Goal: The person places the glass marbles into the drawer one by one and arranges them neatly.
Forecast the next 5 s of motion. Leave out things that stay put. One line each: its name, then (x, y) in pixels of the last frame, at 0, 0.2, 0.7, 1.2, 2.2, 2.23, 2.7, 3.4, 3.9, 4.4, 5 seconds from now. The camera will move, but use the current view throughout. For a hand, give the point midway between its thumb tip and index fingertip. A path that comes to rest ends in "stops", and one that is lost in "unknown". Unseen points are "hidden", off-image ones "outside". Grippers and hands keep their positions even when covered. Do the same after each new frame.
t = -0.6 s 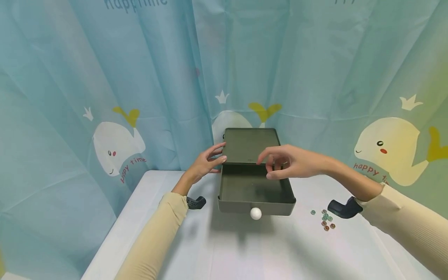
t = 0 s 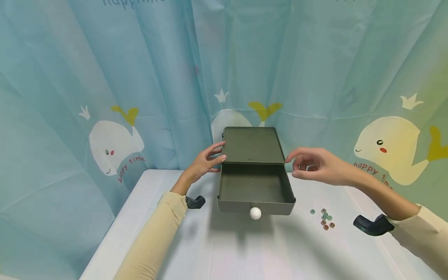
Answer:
right hand: (291, 171) (298, 172) (310, 179) (318, 183) (328, 199) (328, 200) (330, 205) (333, 214) (332, 218) stops

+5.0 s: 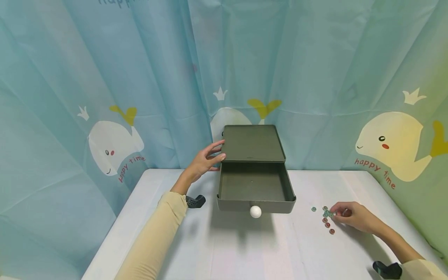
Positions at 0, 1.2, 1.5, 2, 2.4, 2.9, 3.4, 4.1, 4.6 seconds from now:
green glass marble: (331, 214) (332, 214) (334, 209) (334, 199) (335, 190) (336, 181) (342, 169) (340, 163) (328, 159)
right hand: (333, 218) (335, 217) (337, 210) (336, 201) (336, 193) (338, 185) (344, 173) (343, 167) (331, 163)

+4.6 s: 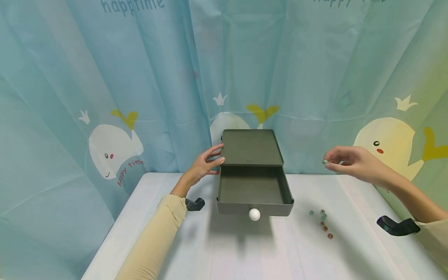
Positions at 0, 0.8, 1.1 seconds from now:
green glass marble: (325, 162) (289, 152) (272, 153)
right hand: (328, 166) (292, 156) (275, 157)

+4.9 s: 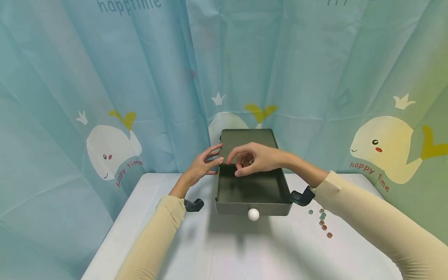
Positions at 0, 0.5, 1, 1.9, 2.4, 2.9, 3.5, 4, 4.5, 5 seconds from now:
right hand: (233, 171) (242, 170) (258, 165) (278, 163) (292, 161) (318, 168) (326, 188) (323, 198) (322, 204) (323, 209)

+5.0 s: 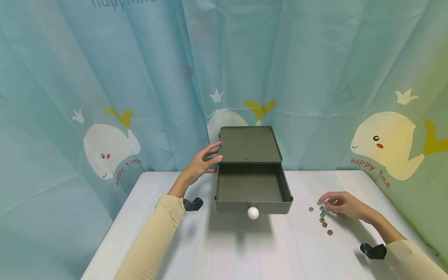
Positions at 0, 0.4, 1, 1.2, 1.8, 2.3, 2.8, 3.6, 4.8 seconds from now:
gray glass marble: (322, 208) (323, 207) (322, 207) (322, 208) (323, 207) (321, 202) (321, 188) (321, 188) (324, 173)
right hand: (323, 206) (324, 209) (323, 209) (323, 209) (323, 209) (322, 204) (322, 191) (322, 190) (325, 176)

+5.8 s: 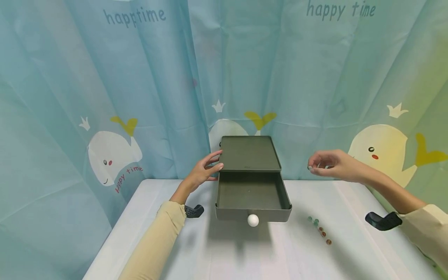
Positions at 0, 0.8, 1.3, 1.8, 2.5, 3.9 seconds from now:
gray glass marble: (310, 168) (291, 161) (276, 160) (255, 161) (234, 168) (224, 178)
right hand: (312, 172) (293, 165) (278, 164) (257, 165) (236, 171) (227, 174)

